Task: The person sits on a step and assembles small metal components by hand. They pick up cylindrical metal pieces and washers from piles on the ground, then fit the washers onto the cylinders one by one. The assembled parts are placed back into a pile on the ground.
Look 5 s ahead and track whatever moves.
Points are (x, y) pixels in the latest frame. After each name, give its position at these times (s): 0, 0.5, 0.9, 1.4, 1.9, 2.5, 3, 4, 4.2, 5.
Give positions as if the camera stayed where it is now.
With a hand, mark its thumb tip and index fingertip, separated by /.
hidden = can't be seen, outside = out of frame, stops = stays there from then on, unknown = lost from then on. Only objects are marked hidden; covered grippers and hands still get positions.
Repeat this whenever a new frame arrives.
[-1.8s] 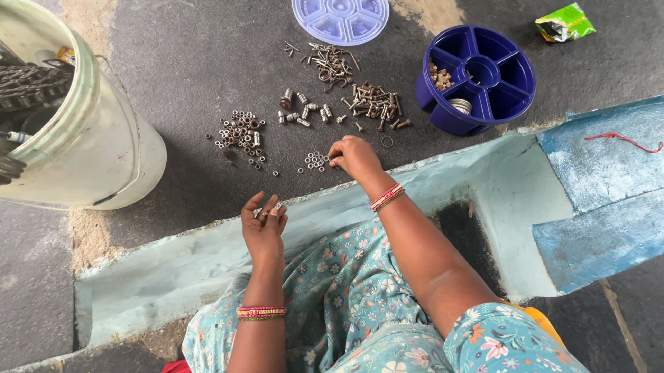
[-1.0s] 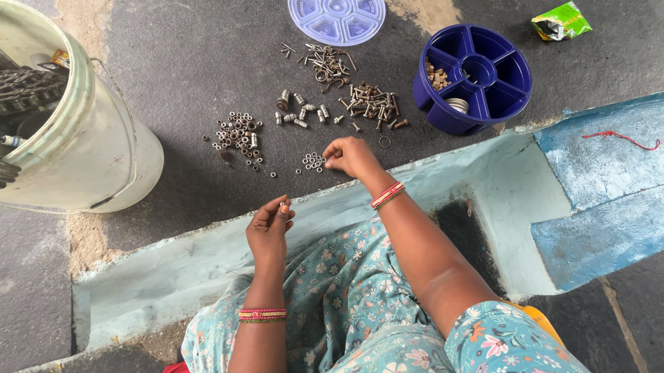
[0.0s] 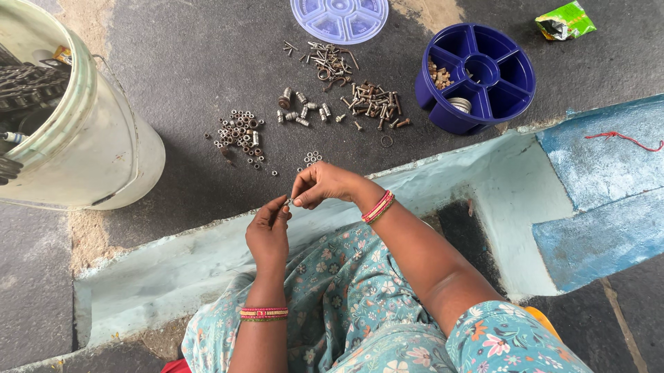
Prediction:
small silver washer: hidden hidden hidden hidden hidden (316, 167) (319, 170) (302, 178) (293, 200) (288, 201)
right hand: (297, 203)/(296, 198) (295, 202)/(291, 198) (297, 198)/(292, 195) (297, 200)/(291, 197) (322, 158)/(319, 145) (317, 167)/(323, 161) (319, 175)/(321, 165) (306, 181)/(305, 179) (299, 197)/(295, 196) (292, 200)/(287, 199)

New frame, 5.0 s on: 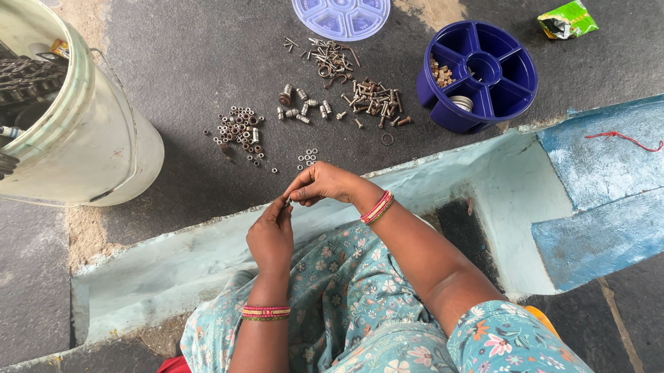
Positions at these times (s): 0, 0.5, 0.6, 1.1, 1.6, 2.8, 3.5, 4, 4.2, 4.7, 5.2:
small silver washer: hidden hidden hidden hidden hidden (320, 162) (328, 163) (331, 169) (331, 171) (318, 168) (315, 169)
right hand: (292, 197)/(287, 196) (293, 200)/(289, 197) (294, 199)/(290, 196) (294, 198)/(291, 194) (313, 159)/(307, 152) (323, 165)/(322, 157) (328, 164)/(329, 157) (330, 171)/(330, 164) (331, 172)/(333, 165) (319, 168)/(319, 162) (315, 174)/(316, 166)

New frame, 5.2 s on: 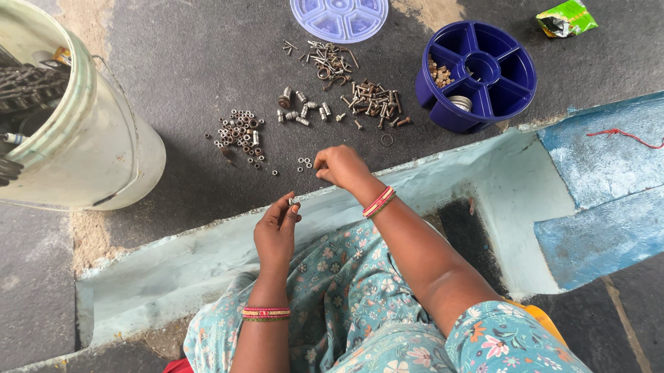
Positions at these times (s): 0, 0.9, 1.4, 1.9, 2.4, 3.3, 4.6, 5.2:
small silver washer: (315, 172) (290, 204) hidden hidden hidden hidden hidden hidden
right hand: (316, 177)/(316, 169) (293, 205)/(290, 201) (315, 160)/(312, 153) (308, 168)/(313, 163) (302, 178)/(306, 173) (289, 183)/(285, 180) (297, 185)/(296, 180) (287, 178)/(275, 168)

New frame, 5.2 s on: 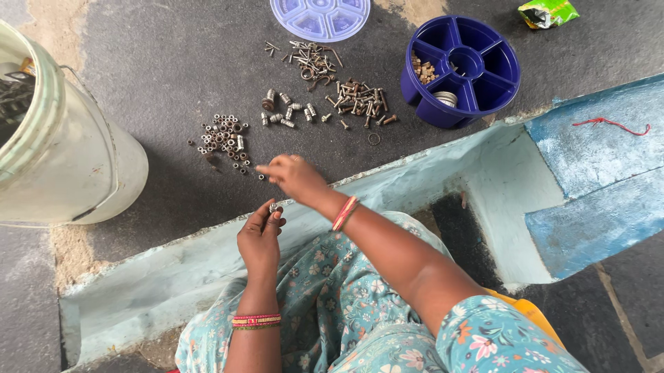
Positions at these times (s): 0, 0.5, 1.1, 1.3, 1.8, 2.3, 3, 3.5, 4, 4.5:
small metal cylinder with stacked washers: (275, 209) (243, 227) outside outside outside outside outside outside outside (206, 369)
left hand: (278, 212)/(273, 202) (246, 236)/(242, 220) outside outside outside outside outside outside outside outside/(206, 365)
right hand: (272, 182)/(259, 171) (244, 217)/(237, 209) outside outside outside outside outside outside (357, 151)/(386, 120) (449, 119)/(458, 118)

